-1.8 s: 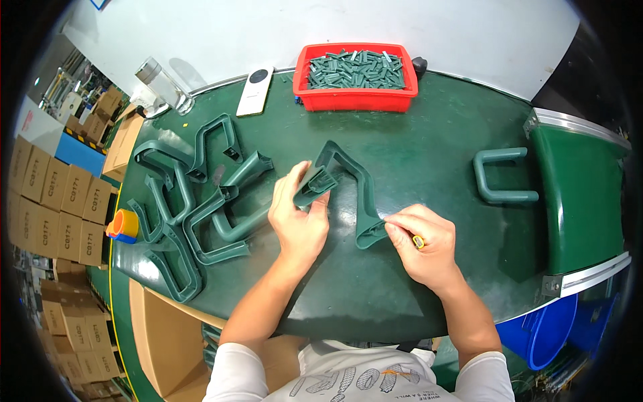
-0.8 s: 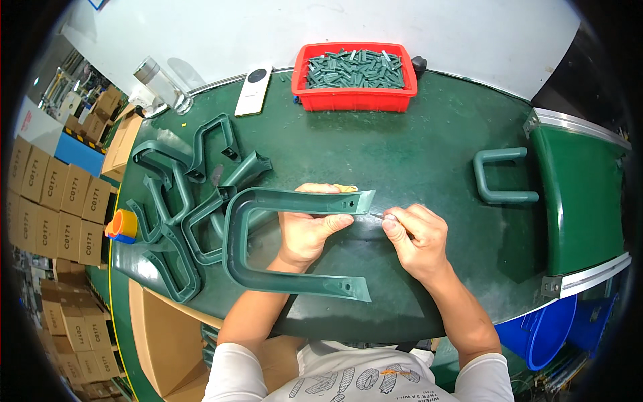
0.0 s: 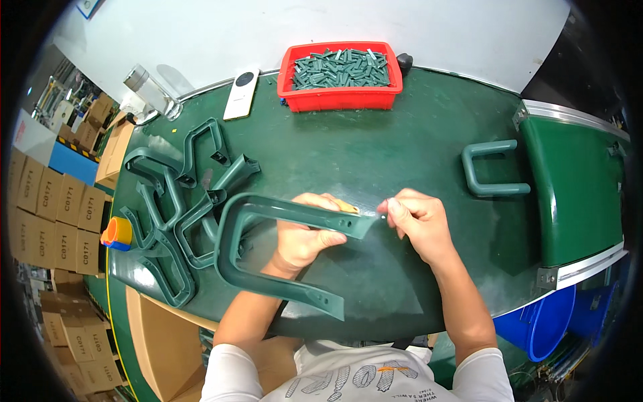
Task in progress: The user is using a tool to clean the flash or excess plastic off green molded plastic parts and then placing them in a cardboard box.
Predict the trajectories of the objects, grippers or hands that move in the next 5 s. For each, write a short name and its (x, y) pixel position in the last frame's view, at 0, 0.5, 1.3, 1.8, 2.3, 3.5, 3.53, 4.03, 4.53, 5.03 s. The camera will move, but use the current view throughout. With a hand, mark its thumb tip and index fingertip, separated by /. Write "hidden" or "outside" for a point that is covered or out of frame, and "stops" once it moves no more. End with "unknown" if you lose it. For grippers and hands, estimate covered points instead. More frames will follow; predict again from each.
green U-shaped plastic handle: (276, 249) (270, 247) (270, 246) (270, 245) hidden (294, 231) (294, 231) (301, 227) stops
yellow utility knife: (390, 215) (392, 225) (395, 242) (395, 242) (395, 241) (396, 233) stops

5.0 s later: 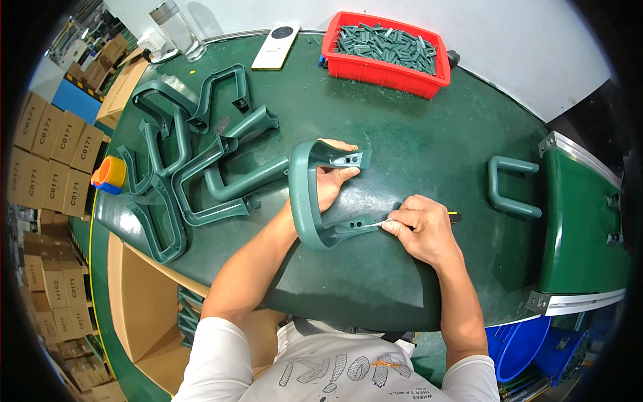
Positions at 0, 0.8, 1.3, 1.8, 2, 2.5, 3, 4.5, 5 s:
green U-shaped plastic handle: (321, 196) (356, 130) (178, 340) (245, 351) (244, 350) (227, 353) stops
green U-shaped plastic handle: (509, 186) (509, 186) (509, 186) (509, 186) (509, 186) (509, 186) (514, 185) (380, 153) (347, 161)
yellow utility knife: (415, 220) (430, 190) (437, 174) (442, 168) (444, 171) (426, 203) hidden (403, 244) (447, 229)
left hand: (357, 168)/(352, 150) (322, 181)/(288, 149) (191, 356)/(189, 360) (252, 366)/(249, 368) (253, 370)/(251, 369) (198, 340)/(198, 345) outside (357, 186)/(348, 181) (328, 143)/(328, 146)
right hand: (387, 225)/(393, 218) (419, 187)/(424, 185) (431, 175)/(436, 173) (437, 172)/(443, 166) (437, 173)/(443, 168) (418, 195)/(425, 183) (491, 176)/(503, 175) (390, 182)/(389, 199) (473, 208)/(459, 181)

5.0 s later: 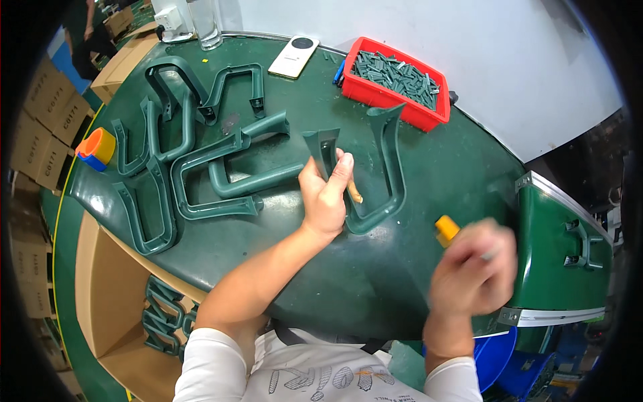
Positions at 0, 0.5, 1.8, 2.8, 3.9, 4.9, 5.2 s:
green U-shaped plastic handle: (367, 176) (401, 185) (366, 144) (348, 151) (370, 180) (360, 162) (358, 144)
yellow utility knife: (457, 237) hidden (411, 227) (409, 238) (415, 230) (404, 251) (374, 271)
left hand: (349, 158)/(346, 160) (382, 178)/(386, 165) (376, 206)/(371, 192) (364, 221)/(361, 193) (375, 248)/(376, 219) (368, 234)/(367, 204) (370, 210)/(364, 182)
right hand: (479, 221)/(467, 202) (420, 194)/(420, 184) (399, 223)/(404, 221) (396, 235)/(401, 234) (404, 221)/(407, 223) (399, 247)/(400, 262) (372, 267)/(378, 267)

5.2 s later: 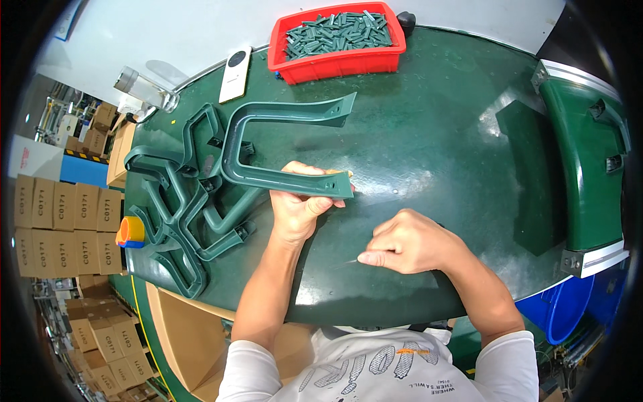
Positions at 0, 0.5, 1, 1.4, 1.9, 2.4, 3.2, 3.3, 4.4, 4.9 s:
green U-shaped plastic handle: (279, 146) (290, 161) (296, 162) (302, 163) (307, 168) (308, 173) (313, 174) stops
yellow utility knife: (377, 258) (402, 195) (401, 194) (436, 165) (425, 168) (428, 167) (440, 203) stops
right hand: (371, 257)/(382, 252) (387, 202)/(394, 188) (387, 201)/(394, 187) (422, 159)/(425, 151) (412, 166)/(416, 159) (415, 164)/(419, 156) (429, 158)/(418, 188) stops

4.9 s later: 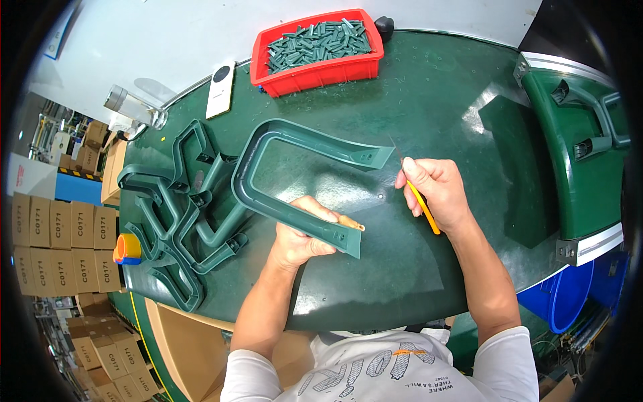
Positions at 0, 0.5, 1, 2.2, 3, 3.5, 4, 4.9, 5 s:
green U-shaped plastic handle: (299, 181) (279, 169) (243, 194) (276, 226) (194, 296) (203, 343) (225, 319) (244, 320) (243, 316)
yellow utility knife: (421, 201) (440, 184) (437, 181) (347, 265) (432, 282) (306, 293) (253, 324) (266, 312) (266, 308)
left hand: (334, 252)/(328, 218) (260, 221)/(282, 189) (232, 247)/(251, 212) (266, 238)/(288, 245) (224, 343)/(233, 317) (251, 362)/(244, 365) outside outside outside
right hand: (406, 161)/(403, 191) (441, 131)/(428, 154) (433, 131)/(422, 152) (353, 279)/(348, 260) (410, 239)/(397, 218) (297, 299)/(296, 285) (225, 317)/(220, 310) (244, 317)/(233, 306) (246, 315)/(235, 302)

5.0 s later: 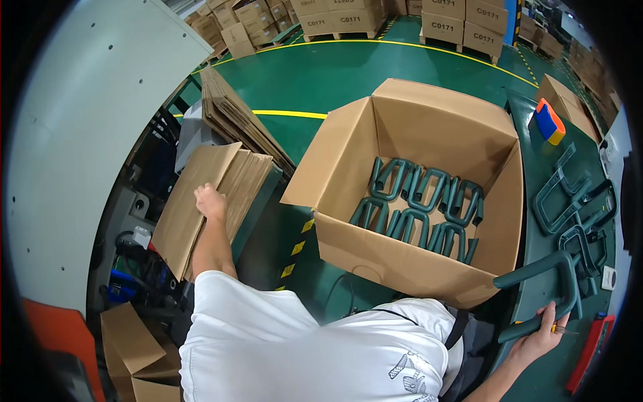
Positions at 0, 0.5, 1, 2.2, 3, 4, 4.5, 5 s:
green U-shaped plastic handle: (545, 291) (542, 292) (536, 300) (514, 285) (398, 164) (460, 192) stops
yellow utility knife: (555, 329) (553, 326) (547, 332) (544, 304) (544, 361) (537, 385) outside outside
flat cardboard sheet: (193, 206) (195, 207) (303, 120) (442, 209) stops
left hand: (215, 195)/(212, 192) (218, 202)/(212, 202) (316, 154)/(321, 145) (499, 278)/(501, 266) (384, 163)/(374, 162) (445, 118)/(441, 110) (582, 288)/(581, 293) unknown
right hand: (553, 305)/(560, 298) (550, 303)/(557, 296) (548, 310)/(557, 303) (543, 285)/(549, 276) (553, 344)/(555, 338) (538, 379)/(546, 376) outside outside

